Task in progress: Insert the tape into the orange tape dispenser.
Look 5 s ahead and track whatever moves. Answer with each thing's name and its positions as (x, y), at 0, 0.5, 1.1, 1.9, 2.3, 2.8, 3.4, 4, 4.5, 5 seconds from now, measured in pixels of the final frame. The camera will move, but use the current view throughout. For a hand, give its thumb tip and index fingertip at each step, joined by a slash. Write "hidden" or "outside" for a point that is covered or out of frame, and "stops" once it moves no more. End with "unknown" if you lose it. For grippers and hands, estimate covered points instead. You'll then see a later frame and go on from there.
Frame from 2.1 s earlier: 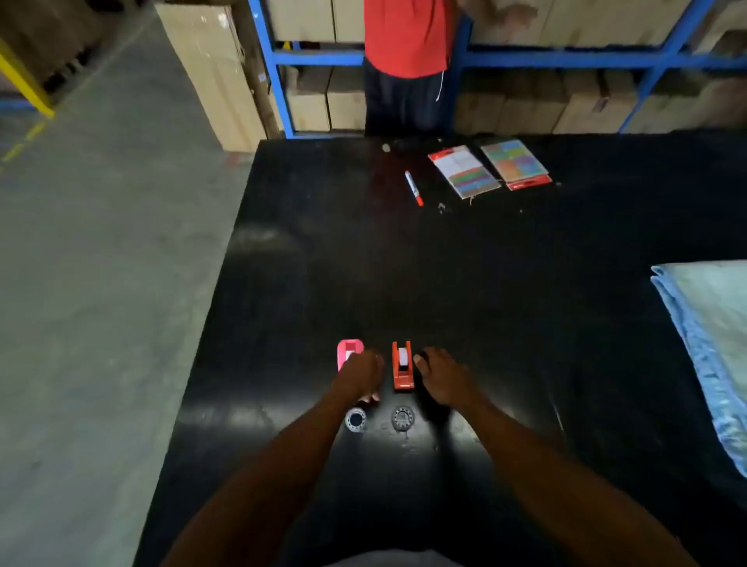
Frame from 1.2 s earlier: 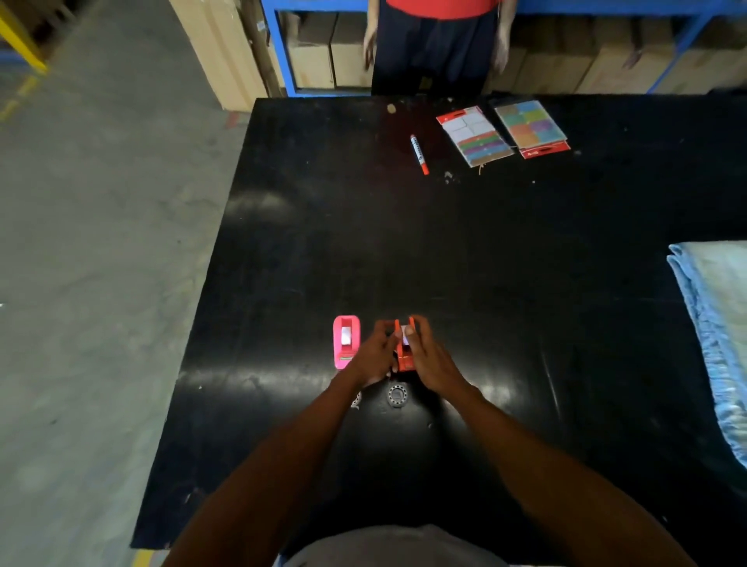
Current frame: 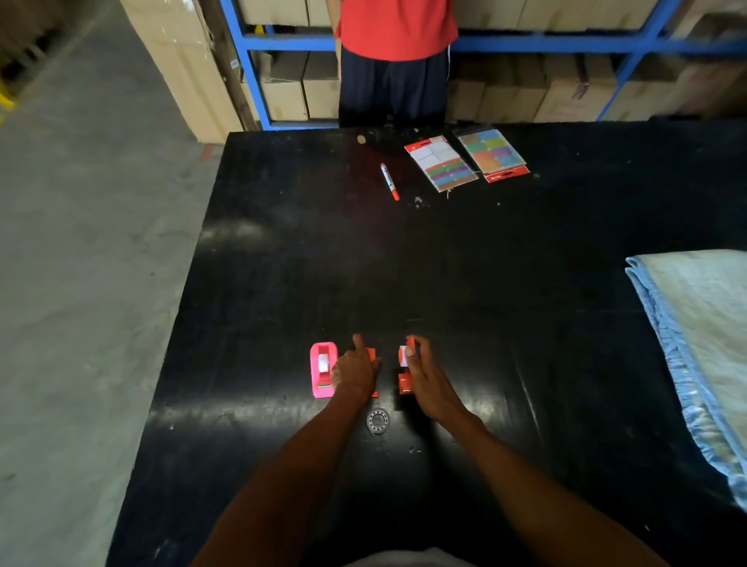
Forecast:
orange tape dispenser main body: (407, 367) (411, 370) (444, 361) (454, 373) (442, 378) (430, 393) (408, 404) (407, 398) (402, 398) (408, 382)
empty white tape core: (404, 355) (408, 358) (402, 366) (427, 394) stops
clear tape roll: (377, 421) (377, 421) (377, 421) (377, 421) (378, 422) (379, 422) (387, 403) (387, 388) (390, 380) (405, 367)
left hand: (378, 358)/(353, 334) (404, 347)/(408, 360) (409, 366)/(400, 365) (435, 401)/(422, 379) (392, 393)/(386, 381) (389, 438)/(373, 392) (401, 416)/(389, 390) (404, 409)/(391, 381) (394, 398)/(391, 382) (364, 367)/(361, 363)
right hand: (408, 345)/(406, 339) (416, 349)/(407, 343) (451, 345)/(445, 333) (462, 358)/(458, 348) (450, 361)/(443, 353) (432, 374)/(426, 366) (405, 387)/(400, 375) (404, 379)/(398, 368) (400, 375)/(387, 374) (415, 362)/(404, 354)

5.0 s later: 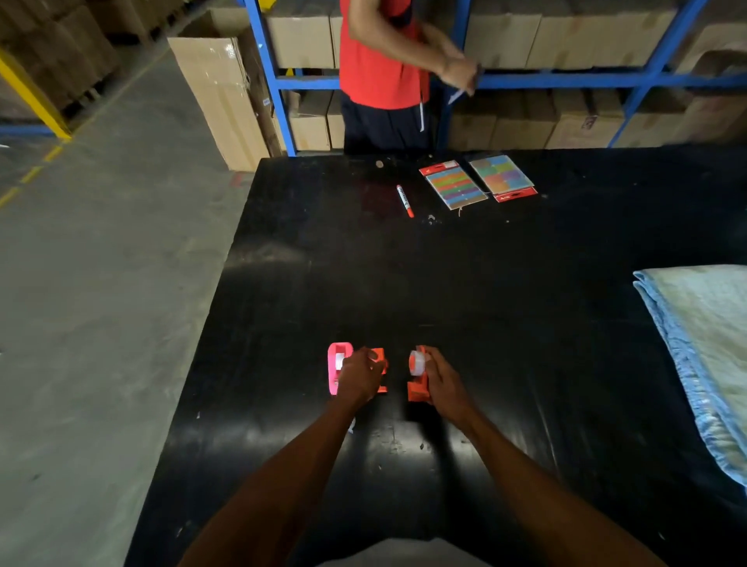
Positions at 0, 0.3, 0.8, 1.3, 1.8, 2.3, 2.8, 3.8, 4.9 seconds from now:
orange tape dispenser main body: (419, 378) (424, 368) (432, 358) (423, 361) (401, 369) (388, 370) (377, 365) (359, 362) (353, 345)
orange tape dispenser side half: (379, 368) (385, 358) (411, 350) (408, 358) (390, 366) (378, 365) (367, 360) (348, 355) (342, 343)
clear tape roll: (417, 362) (422, 356) (430, 348) (420, 347) (399, 352) (389, 352) (376, 345) (359, 337) (354, 332)
left hand: (379, 362)/(376, 360) (392, 362)/(377, 346) (419, 344)/(405, 339) (413, 352)/(408, 338) (396, 361)/(391, 343) (386, 360)/(382, 340) (363, 347)/(366, 343) (347, 335)/(372, 351) (341, 332)/(362, 344)
right hand: (426, 357)/(416, 352) (424, 349)/(422, 341) (438, 340)/(428, 335) (427, 339)/(419, 333) (408, 343)/(397, 337) (394, 345)/(388, 333) (379, 338)/(370, 338) (358, 350)/(352, 321) (352, 387)/(352, 382)

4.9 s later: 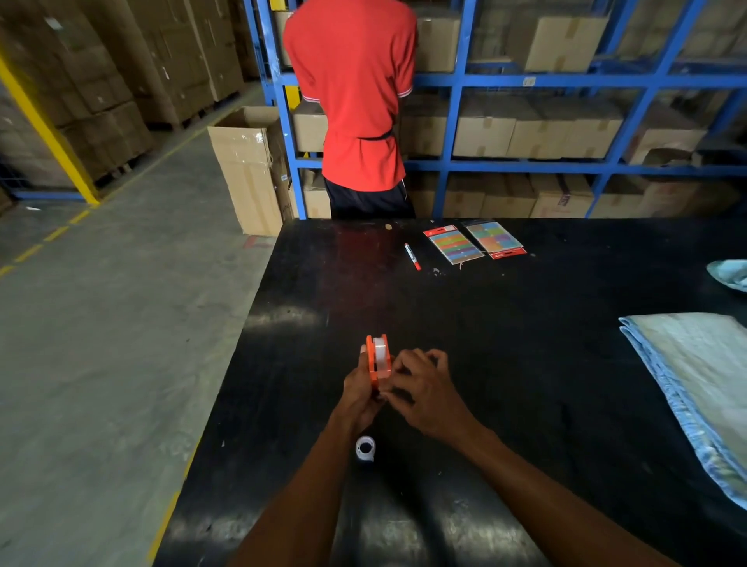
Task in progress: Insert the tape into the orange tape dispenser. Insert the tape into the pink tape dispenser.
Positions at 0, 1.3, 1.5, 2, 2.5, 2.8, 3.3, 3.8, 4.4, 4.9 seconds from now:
orange tape dispenser main body: (382, 362) (408, 378) (411, 377) (412, 382) (411, 383) (405, 379) stops
orange tape dispenser side half: (371, 361) (401, 371) (405, 368) (406, 371) (405, 372) (394, 375) stops
clear tape roll: (381, 353) (406, 372) (410, 372) (410, 382) stops
left hand: (370, 352)/(387, 364) (399, 361)/(409, 377) (406, 373)/(402, 378) (398, 397)/(405, 389) (397, 396)/(402, 389) (393, 397)/(395, 388) (335, 410)/(334, 384) (355, 423)/(347, 370) (356, 420)/(351, 375) (356, 387)/(358, 380)
right hand: (385, 393)/(384, 390) (414, 374)/(408, 374) (419, 378)/(411, 377) (415, 385)/(411, 385) (417, 390)/(413, 391) (431, 382)/(424, 391) (384, 384)/(380, 389) (358, 394)/(357, 380) (360, 393)/(363, 384) (358, 380)/(359, 374)

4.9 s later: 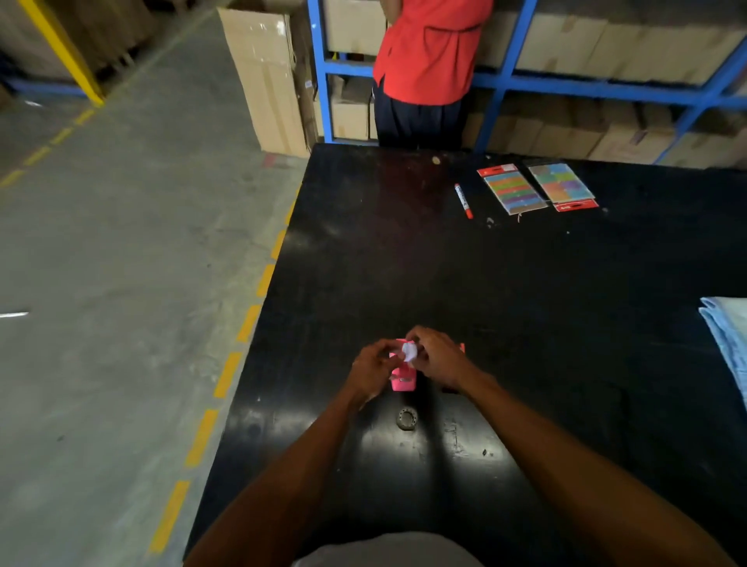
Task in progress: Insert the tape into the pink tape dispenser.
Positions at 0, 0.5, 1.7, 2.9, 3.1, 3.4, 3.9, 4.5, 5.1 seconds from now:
empty white tape core: (410, 351) (417, 365) (406, 417) (438, 424) stops
clear tape roll: (406, 417) (406, 417) hidden (407, 370) (409, 370) (409, 367) (405, 359) stops
left hand: (405, 361)/(406, 351) (412, 375)/(409, 367) (381, 382)/(385, 375) (397, 378)/(399, 373) (399, 375)/(399, 373) (399, 372)/(398, 369) (395, 375)/(389, 347) stops
right hand: (407, 354)/(408, 346) (411, 373)/(414, 371) (402, 424)/(399, 403) (408, 388)/(408, 364) (407, 386)/(407, 363) (410, 382)/(410, 360) (405, 366)/(404, 345) (406, 359)/(405, 344) (411, 355)/(410, 346)

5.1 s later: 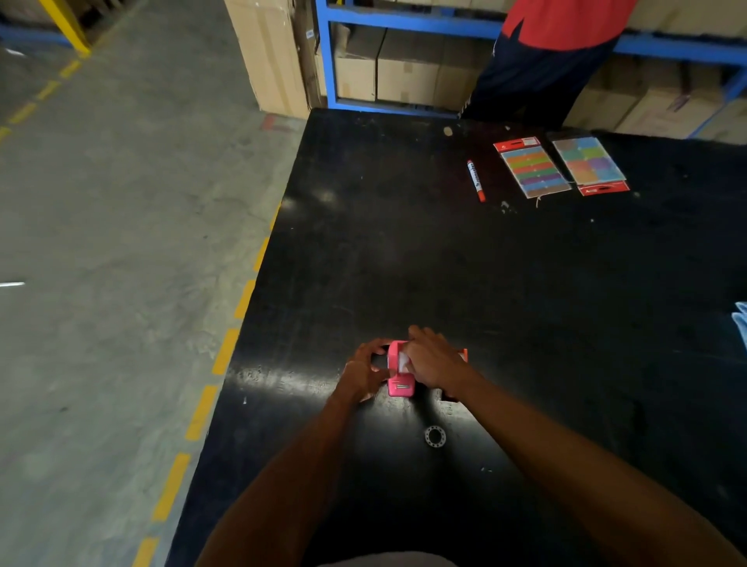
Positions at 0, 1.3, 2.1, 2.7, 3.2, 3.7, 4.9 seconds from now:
empty white tape core: (500, 415) (500, 415) (500, 415) (500, 415) (500, 415) hidden (366, 377)
empty white tape core: (434, 436) (434, 436) (434, 436) (434, 436) (434, 436) (434, 436) (333, 373)
left hand: (394, 376)/(391, 347) (398, 376)/(393, 348) (400, 371)/(397, 347) (401, 372)/(397, 346) (402, 377)/(391, 343) (416, 396)/(414, 392) (338, 385)/(335, 365)
right hand: (409, 362)/(409, 351) (408, 366)/(412, 374) (405, 406)/(407, 397) (406, 406)/(403, 392) (406, 413)/(400, 394) (478, 433)/(481, 430) (371, 380)/(370, 374)

